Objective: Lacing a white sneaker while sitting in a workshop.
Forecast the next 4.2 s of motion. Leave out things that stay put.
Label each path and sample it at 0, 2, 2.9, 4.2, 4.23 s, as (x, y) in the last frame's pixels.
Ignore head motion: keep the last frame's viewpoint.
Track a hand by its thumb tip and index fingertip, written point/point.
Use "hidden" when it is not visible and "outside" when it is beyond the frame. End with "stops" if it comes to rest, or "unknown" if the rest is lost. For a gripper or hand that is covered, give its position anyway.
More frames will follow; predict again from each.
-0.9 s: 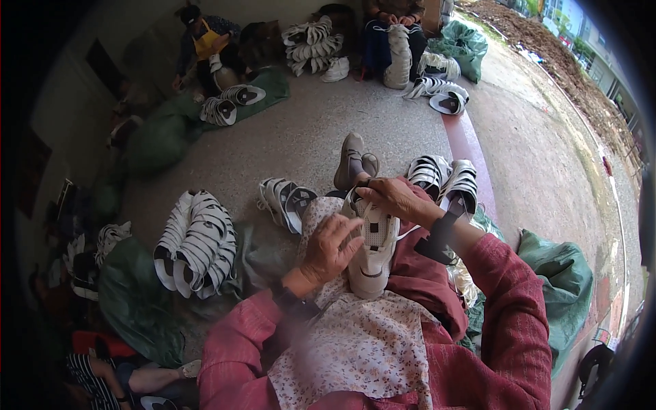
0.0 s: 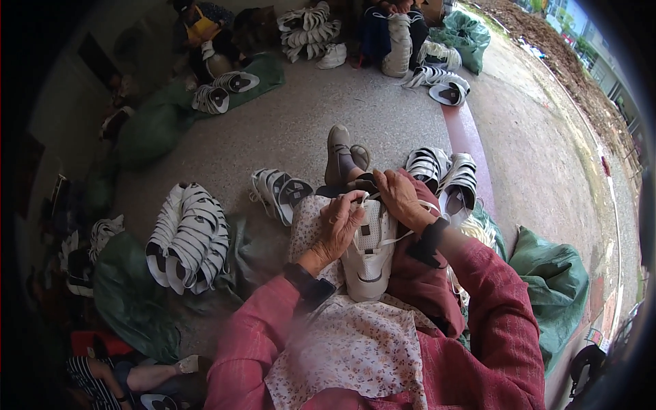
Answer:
white sneaker: (368, 249) (356, 248) (349, 244) (361, 250) (361, 250)
white shoelace: (390, 241) (389, 170) (361, 240) (386, 250) (386, 250)
left hand: (364, 210)/(360, 193) (365, 238)/(367, 203) (229, 261)/(224, 269) (379, 238)/(382, 234) (378, 238)/(382, 234)

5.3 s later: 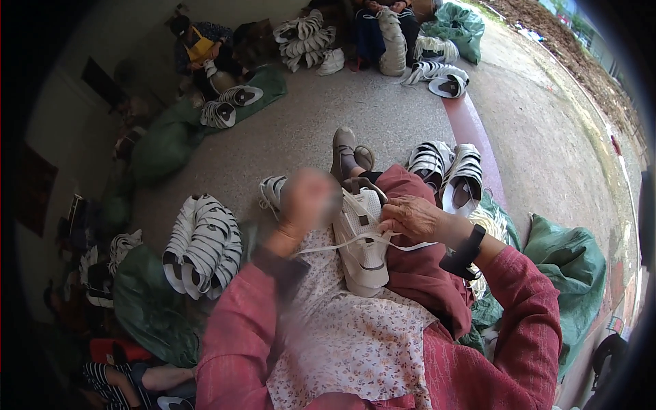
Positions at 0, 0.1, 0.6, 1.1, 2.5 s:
white shoelace: (364, 236) (363, 226) (351, 231) (349, 233) (361, 234)
left hand: (322, 186)/(317, 186) (230, 168)/(227, 171) (280, 229)/(276, 227) (340, 246)/(335, 243) (192, 262)/(191, 254)
right hand: (384, 231)/(389, 221) (380, 228)/(385, 221) (385, 225)/(386, 218) (374, 231)/(371, 224) (573, 195)/(569, 197)

